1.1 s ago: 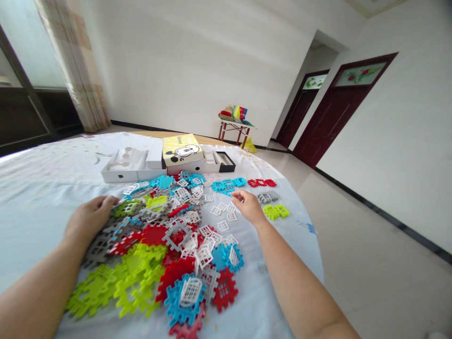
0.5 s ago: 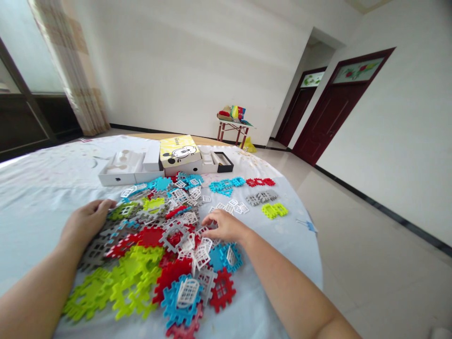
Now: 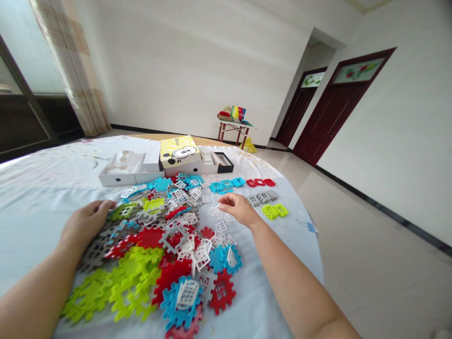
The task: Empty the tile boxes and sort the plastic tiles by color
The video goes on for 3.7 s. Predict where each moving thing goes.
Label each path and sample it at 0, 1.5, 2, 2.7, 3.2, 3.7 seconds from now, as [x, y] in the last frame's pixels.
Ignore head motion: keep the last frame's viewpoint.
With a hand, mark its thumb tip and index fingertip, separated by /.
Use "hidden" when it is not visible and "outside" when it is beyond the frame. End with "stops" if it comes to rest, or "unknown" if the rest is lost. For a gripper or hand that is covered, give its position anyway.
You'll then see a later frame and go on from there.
small gray tile: hidden hidden [202, 198] [229, 191] [253, 198] hidden
right hand: [219, 208]/[218, 203] [212, 199]/[210, 198] [201, 199]/[200, 201] [227, 192]/[223, 190] [257, 200]/[254, 198] [237, 205]/[235, 201]

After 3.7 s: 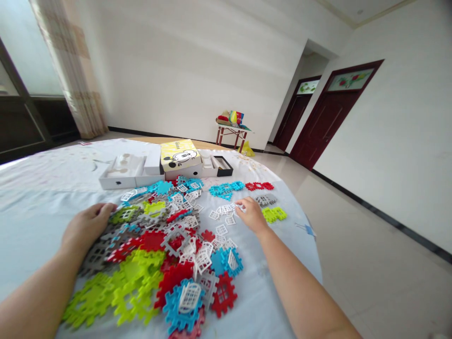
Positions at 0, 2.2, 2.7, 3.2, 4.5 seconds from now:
right hand: [237, 208]/[235, 204] [276, 197]/[273, 194] [277, 200]/[275, 194] unknown

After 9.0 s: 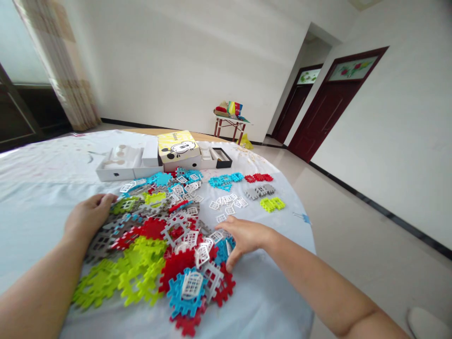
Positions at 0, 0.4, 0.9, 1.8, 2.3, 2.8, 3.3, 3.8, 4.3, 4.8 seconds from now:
blue square frame tile: [225, 249] [199, 235] [189, 215] [183, 222] [184, 218] [186, 213] [192, 207] [223, 175] [237, 170] [232, 177]
red square window tile: [223, 283] [197, 272] [199, 268] stops
left hand: [115, 196]/[115, 200] [114, 197]/[116, 201] [111, 197]/[115, 200] [112, 197]/[115, 201] [113, 196]/[115, 200] [124, 183]/[125, 179] [182, 215]/[186, 215] [191, 203]/[188, 208] [210, 186]/[206, 182] [104, 195]/[105, 196]
right hand: [232, 273]/[214, 230] [198, 257]/[190, 228] [189, 226]/[185, 196] [192, 217]/[192, 214] [193, 213]/[195, 210] [196, 206]/[197, 206] [201, 202]/[201, 203] [232, 174]/[231, 175] [245, 171]/[242, 169] [239, 176]/[235, 173]

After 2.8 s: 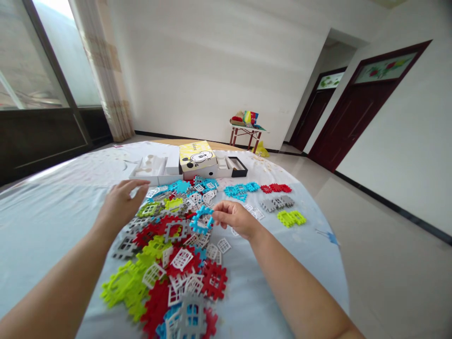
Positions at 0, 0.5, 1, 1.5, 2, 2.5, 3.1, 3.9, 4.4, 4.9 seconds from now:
blue square frame tile: [203, 221] [208, 216] [239, 185] [253, 180] [248, 186] [241, 187] hidden hidden hidden hidden
small blue tile: hidden hidden hidden hidden hidden hidden hidden hidden [195, 214] [246, 195]
left hand: [151, 190]/[152, 186] [199, 224]/[203, 223] [207, 212]/[204, 216] [226, 196]/[222, 191] [134, 200]/[135, 200] [135, 202]/[137, 203] [132, 203]/[134, 205] [134, 203]/[136, 204] stops
right hand: [212, 216]/[213, 215] [217, 212]/[217, 212] [248, 185]/[247, 186] [261, 181]/[258, 179] [254, 186]/[251, 183] [249, 186]/[243, 184] [243, 190]/[237, 189] [208, 215]/[206, 214] [207, 216]/[206, 215] [245, 197]/[244, 197]

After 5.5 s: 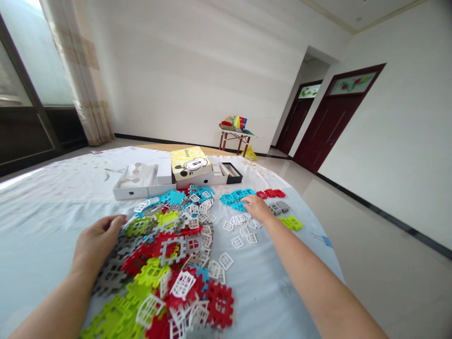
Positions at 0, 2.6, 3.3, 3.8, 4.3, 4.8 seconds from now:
red plastic tile: [191, 231] [260, 194] hidden hidden hidden hidden
gray plastic tile: hidden hidden [203, 222] [206, 219] [219, 213] [219, 225]
right hand: [245, 205]/[240, 202] [261, 194]/[257, 194] [211, 224]/[208, 220] [213, 222]/[208, 216] [225, 217]/[222, 212] [231, 226]/[221, 223]

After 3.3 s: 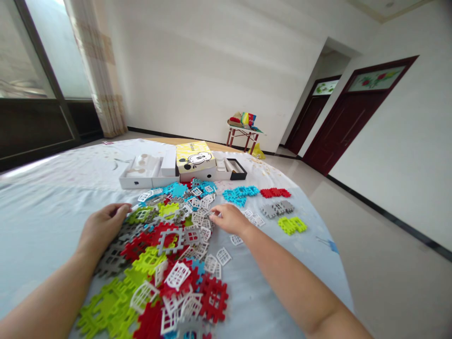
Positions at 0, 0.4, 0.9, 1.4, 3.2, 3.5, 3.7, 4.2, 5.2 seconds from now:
gray plastic tile: [203, 216] [206, 213] [219, 209] [219, 220] [282, 204] [280, 204] hidden hidden hidden
white square window insert: hidden hidden [217, 233] [217, 233] [217, 233] [217, 233] [217, 233] [228, 223] hidden
right hand: [211, 218]/[208, 215] [213, 217]/[209, 211] [225, 213]/[222, 207] [232, 222]/[221, 219] [293, 208]/[283, 201] [285, 200]/[281, 197] [260, 205]/[252, 199] [226, 224]/[222, 224] [226, 257]/[225, 250]

